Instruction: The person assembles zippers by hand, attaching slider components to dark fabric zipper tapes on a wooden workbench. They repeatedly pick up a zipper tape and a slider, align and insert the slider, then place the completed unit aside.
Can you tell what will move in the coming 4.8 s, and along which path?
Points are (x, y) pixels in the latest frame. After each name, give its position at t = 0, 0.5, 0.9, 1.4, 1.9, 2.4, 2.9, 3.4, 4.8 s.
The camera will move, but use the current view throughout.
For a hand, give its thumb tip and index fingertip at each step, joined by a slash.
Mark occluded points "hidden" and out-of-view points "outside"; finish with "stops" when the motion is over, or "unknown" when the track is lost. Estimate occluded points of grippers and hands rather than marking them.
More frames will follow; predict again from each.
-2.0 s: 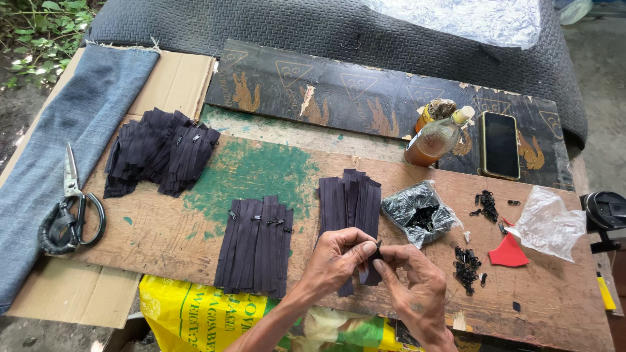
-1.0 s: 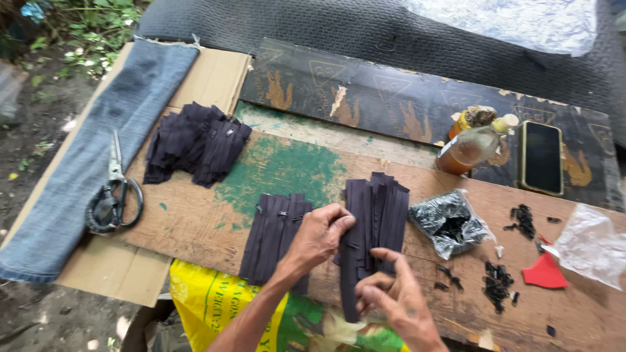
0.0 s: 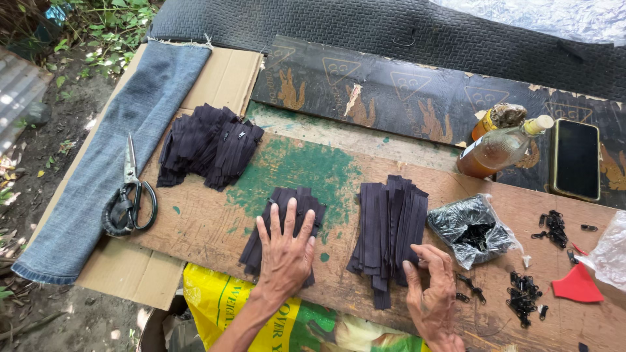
dark fabric zipper tape: hidden hidden hidden (416, 235) (426, 246) (423, 280) (418, 289) (417, 284) (403, 287)
left hand: (311, 241)/(311, 211) (322, 238)/(306, 206) (402, 255)/(408, 232) (402, 253)/(407, 231) (406, 256)/(412, 233) (410, 242)/(410, 231) (422, 257)/(421, 252) (422, 253)/(418, 254) (414, 264)/(412, 265)
right hand: (406, 263)/(414, 246) (407, 266)/(415, 252) (420, 231)/(427, 205) (418, 225)/(422, 197) (434, 232)/(433, 221) (422, 264)/(419, 252) (428, 257)/(425, 251) (431, 253)/(427, 249) (473, 275)/(474, 271)

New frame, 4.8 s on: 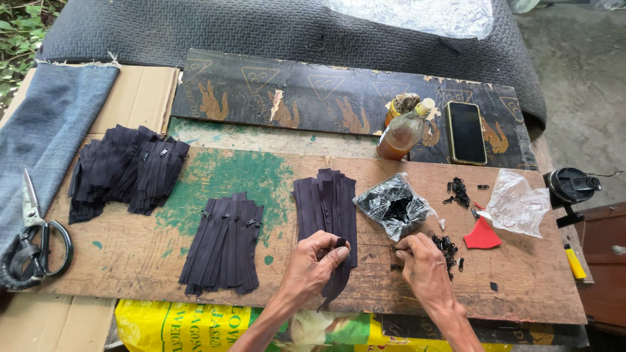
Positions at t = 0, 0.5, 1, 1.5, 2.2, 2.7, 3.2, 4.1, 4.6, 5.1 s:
dark fabric zipper tape: (340, 274) (347, 275) (356, 278) (356, 281) (354, 282) (352, 275) (357, 267) (359, 278) (355, 276) (354, 276)
small black zipper slider: hidden (379, 249) (368, 252) (366, 257) (363, 258) (359, 249) (356, 247) (360, 265) (362, 259) (359, 257)
left hand: (347, 251)/(346, 253) (349, 251)/(351, 251) (357, 256)/(361, 260) (360, 260)/(362, 265) (359, 261)/(362, 264) (353, 251)/(355, 256) (350, 251)/(353, 255) (356, 267)/(355, 271) (353, 262)/(354, 265) (354, 261)/(355, 265)
right hand: (401, 251)/(401, 247) (386, 255)/(383, 250) (380, 253)/(375, 244) (376, 257)/(370, 249) (370, 260)/(367, 252) (366, 252)/(362, 237) (364, 253)/(363, 231) (370, 275)/(364, 244) (369, 271)/(369, 248) (364, 268)/(362, 250)

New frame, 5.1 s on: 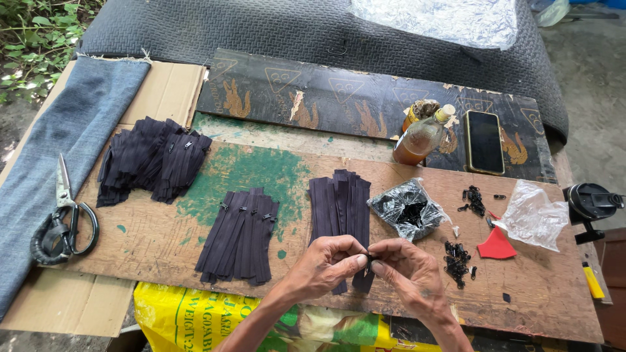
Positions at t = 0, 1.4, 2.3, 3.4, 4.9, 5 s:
left hand: (365, 260)/(365, 265) (368, 258)/(368, 260) (366, 257)/(367, 260) (353, 234)/(354, 245) (369, 252)/(372, 249) (373, 264)/(376, 246)
right hand: (375, 268)/(373, 251) (378, 260)/(376, 254) (375, 261)/(372, 259) (367, 258)/(365, 255) (375, 250)/(375, 247) (376, 250)/(378, 246)

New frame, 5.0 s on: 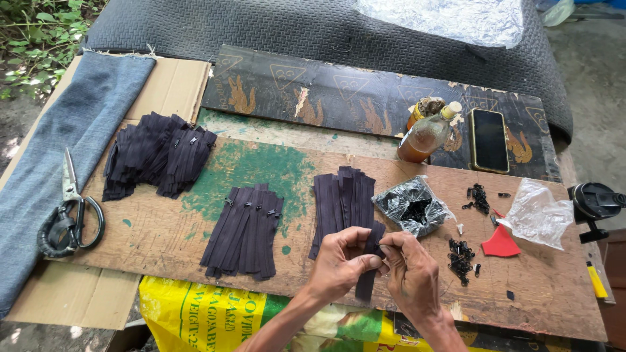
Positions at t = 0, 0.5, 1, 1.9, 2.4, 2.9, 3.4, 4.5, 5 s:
dark fabric zipper tape: (370, 262) (375, 266) (374, 258) (283, 249) (268, 239) (268, 239) (268, 239) hidden hidden
small black zipper slider: (379, 248) (387, 238) (382, 235) hidden hidden hidden hidden hidden hidden
dark fabric zipper tape: hidden hidden hidden hidden hidden hidden (362, 226) (361, 269) (366, 275)
left hand: (380, 260)/(383, 243) (384, 262)/(387, 240) (376, 238)/(384, 247) (289, 204)/(292, 217) (319, 220)/(310, 201) (352, 226)/(337, 196) (352, 228)/(338, 197) (378, 262)/(383, 260) (373, 248)/(373, 243)
right hand: (383, 247)/(384, 243) (393, 236)/(393, 234) (388, 238)/(387, 234) (371, 254)/(370, 245) (375, 236)/(376, 225) (369, 215)/(366, 203) (372, 218)/(358, 189) (408, 251)/(401, 243) (380, 255)/(379, 244)

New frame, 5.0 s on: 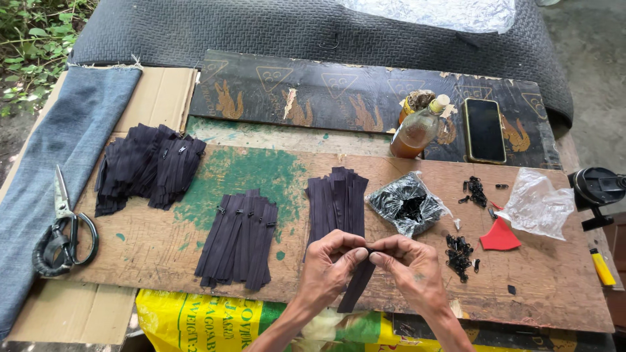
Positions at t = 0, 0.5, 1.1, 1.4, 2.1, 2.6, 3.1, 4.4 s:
dark fabric zipper tape: (360, 280) (359, 278) (361, 283) (355, 277) (356, 283) (355, 282) (356, 284) (366, 292)
small black zipper slider: hidden hidden hidden hidden hidden (400, 261) (398, 259) (379, 262)
left hand: (365, 252)/(365, 246) (362, 250)/(362, 250) (371, 267)/(371, 264) (363, 256)/(363, 254) (363, 257)/(362, 262) (360, 256)/(360, 262) (363, 259)/(364, 262) (372, 266)/(376, 268)
right hand: (373, 258)/(373, 247) (373, 256)/(370, 252) (382, 250)/(374, 248) (435, 261)/(430, 256) (408, 269)/(410, 263) (403, 264)/(404, 258) (404, 264)/(398, 258) (385, 266)/(381, 257)

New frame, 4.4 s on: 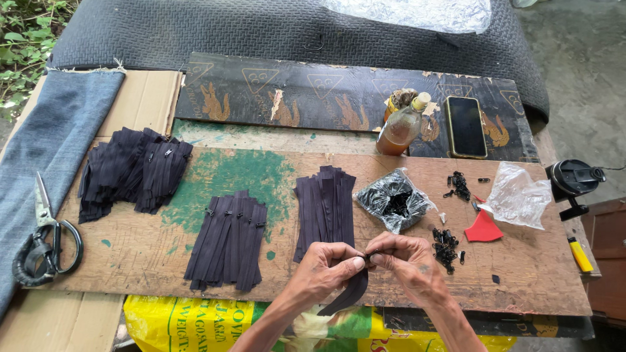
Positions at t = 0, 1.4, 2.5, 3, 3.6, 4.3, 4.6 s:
small black zipper slider: (368, 258) (356, 253) (359, 265) (363, 260) stops
left hand: (361, 261)/(365, 263) (351, 254)/(352, 260) (355, 268)/(355, 272) (356, 263)/(360, 263) stops
right hand: (374, 261)/(370, 253) (360, 261)/(361, 238) (366, 277)/(366, 243) (372, 270)/(369, 250) (370, 268)/(367, 253) stops

